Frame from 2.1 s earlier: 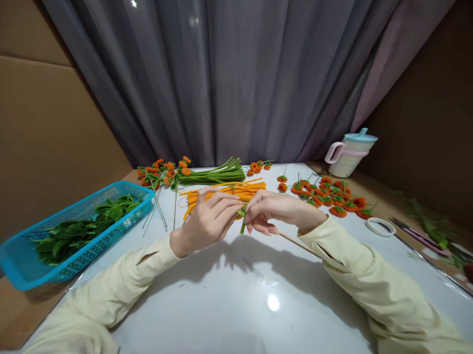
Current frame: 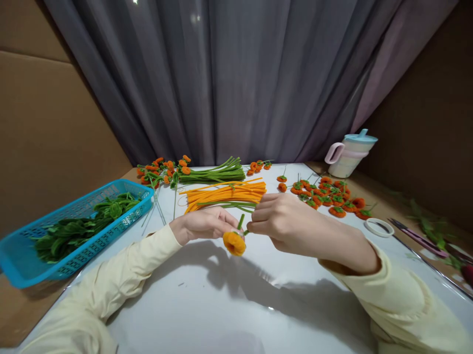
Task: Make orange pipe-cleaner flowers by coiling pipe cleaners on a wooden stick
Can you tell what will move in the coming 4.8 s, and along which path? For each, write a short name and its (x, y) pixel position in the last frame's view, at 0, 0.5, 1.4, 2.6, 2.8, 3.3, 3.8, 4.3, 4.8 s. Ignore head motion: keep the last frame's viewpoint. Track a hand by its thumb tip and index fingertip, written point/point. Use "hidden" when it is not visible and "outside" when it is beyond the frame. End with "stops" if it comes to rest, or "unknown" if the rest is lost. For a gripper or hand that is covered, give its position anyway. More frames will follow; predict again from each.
orange pipe-cleaner flower with green stem: (235, 240) (231, 228) (231, 234) (247, 246) stops
left hand: (240, 236)/(239, 241) (234, 224)/(230, 225) (240, 227)/(236, 232) (243, 246)/(253, 233) (244, 246)/(250, 237) (246, 252)/(252, 238) (249, 245)/(252, 240) (247, 241)/(248, 237) (247, 247)/(249, 242)
right hand: (260, 224)/(260, 241) (251, 215)/(250, 225) (251, 216)/(251, 228) (261, 234)/(259, 236) (264, 243)/(255, 240) (259, 247)/(254, 248) (259, 249)/(262, 255) (259, 246)/(255, 245) (255, 247)/(256, 253)

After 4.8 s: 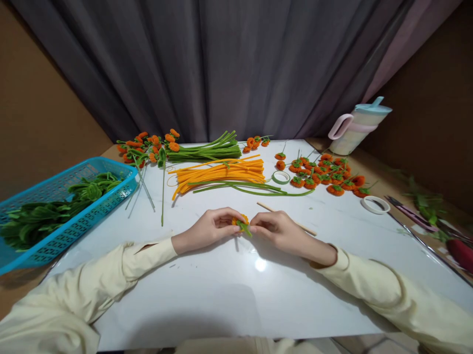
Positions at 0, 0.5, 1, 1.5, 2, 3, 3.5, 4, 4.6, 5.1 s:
orange pipe-cleaner flower with green stem: (242, 224) (244, 231) (246, 242) (245, 236) (244, 239) (244, 237) (246, 235) (243, 246) (244, 235) (244, 227)
left hand: (242, 228)/(244, 222) (242, 236)/(245, 228) (248, 232)/(247, 233) (246, 228)/(246, 229) (250, 238)/(247, 238) (239, 241)/(249, 243) (238, 238)/(247, 240) (249, 241)/(246, 246) (245, 231)/(248, 224) (244, 235)/(249, 222)
right hand: (251, 227)/(251, 233) (252, 239)/(250, 247) (255, 244)/(260, 257) (265, 242)/(262, 248) (267, 240)/(258, 243) (253, 241)/(247, 251) (252, 240)/(253, 254) (267, 248)/(258, 251) (258, 232)/(256, 236) (261, 234)/(251, 230)

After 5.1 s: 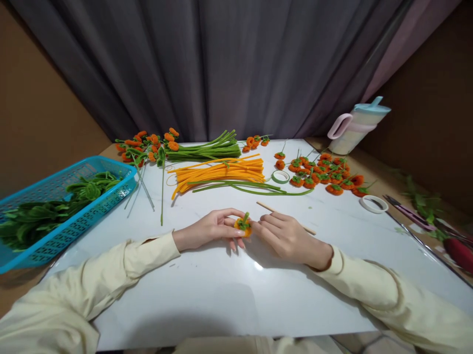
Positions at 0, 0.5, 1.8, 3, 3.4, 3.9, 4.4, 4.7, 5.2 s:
orange pipe-cleaner flower with green stem: (243, 226) (243, 228) (245, 237) (244, 217) (234, 211) (230, 197) (225, 189) (227, 193) (232, 197)
wooden stick: (285, 217) (285, 217) (285, 217) hidden hidden hidden (259, 222) (257, 220) (261, 223)
left hand: (244, 234)/(249, 221) (245, 235)/(240, 222) (244, 241)/(250, 235) (246, 221)/(248, 215) (238, 210)/(240, 209) (232, 200)/(234, 199) (227, 194)/(227, 182) (230, 199)/(228, 186) (229, 208)/(236, 201)
right hand: (260, 233)/(251, 229) (260, 243)/(251, 240) (243, 230)/(253, 235) (242, 209)/(246, 213) (263, 202)/(270, 204) (268, 204)/(272, 209) (247, 208)/(237, 210) (245, 204)/(234, 203) (244, 207)/(231, 201)

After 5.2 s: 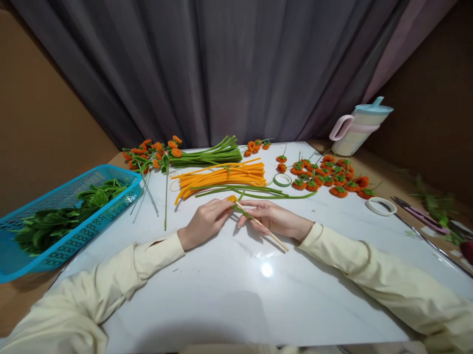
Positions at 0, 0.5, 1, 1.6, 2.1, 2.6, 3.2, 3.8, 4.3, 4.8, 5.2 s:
left hand: (230, 212)/(237, 205) (230, 214)/(239, 208) (230, 214)/(238, 203) (232, 213)/(236, 205) (232, 215)/(240, 207) (233, 212)/(238, 208) (235, 213)/(237, 209) (235, 215)/(240, 209) (235, 208)/(236, 199) (240, 209)/(244, 208) (239, 207)/(239, 208)
right hand: (245, 211)/(232, 206) (244, 213)/(233, 200) (244, 213)/(233, 199) (247, 212)/(234, 199) (245, 214)/(233, 199) (242, 213)/(231, 204) (242, 215)/(231, 212) (242, 215)/(238, 223) (244, 211)/(239, 214) (242, 210)/(240, 217) (242, 211)/(234, 200)

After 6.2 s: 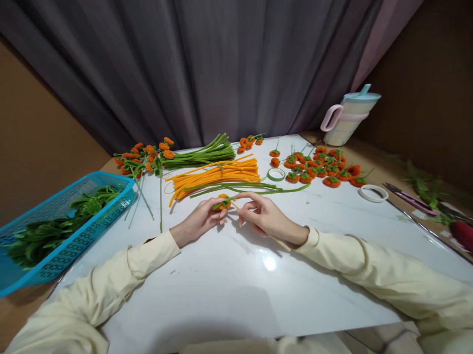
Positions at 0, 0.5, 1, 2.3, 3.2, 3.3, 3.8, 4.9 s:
orange pipe-cleaner flower with green stem: (224, 203) (227, 214) (231, 220) (232, 219) (231, 219) (230, 219) (233, 211) (234, 218)
wooden stick: (258, 224) (249, 204) stops
left hand: (226, 199)/(226, 207) (228, 208)/(230, 215) (230, 214)/(232, 221) (232, 216)/(236, 221) (231, 219)/(236, 224) (231, 219)/(236, 224) (237, 216)/(231, 232) (239, 227)/(235, 215)
right hand: (237, 209)/(232, 197) (239, 213)/(231, 209) (242, 215)/(236, 217) (238, 215)/(241, 218) (241, 216)/(237, 215) (242, 216)/(236, 217) (240, 215)/(239, 215) (241, 215)/(242, 219)

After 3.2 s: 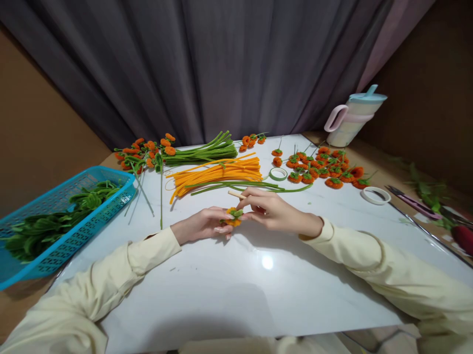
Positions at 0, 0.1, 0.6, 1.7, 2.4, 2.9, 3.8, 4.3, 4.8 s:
wooden stick: (248, 202) (247, 203) (249, 201) (249, 204) (249, 208) (255, 200) (258, 206) stops
left hand: (233, 218)/(238, 223) (233, 218)/(238, 223) (239, 215)/(233, 231) (241, 226)/(236, 214) (241, 226)/(236, 214) (238, 218)/(234, 210) (241, 222)/(237, 216) (241, 222)/(235, 222) (240, 221)/(234, 220)
right hand: (243, 216)/(239, 214) (244, 215)/(238, 216) (242, 214)/(241, 214) (243, 214)/(244, 218) (245, 218)/(246, 223) (242, 205)/(245, 210) (248, 219)/(244, 219) (251, 223)/(242, 223) (246, 224)/(247, 229)

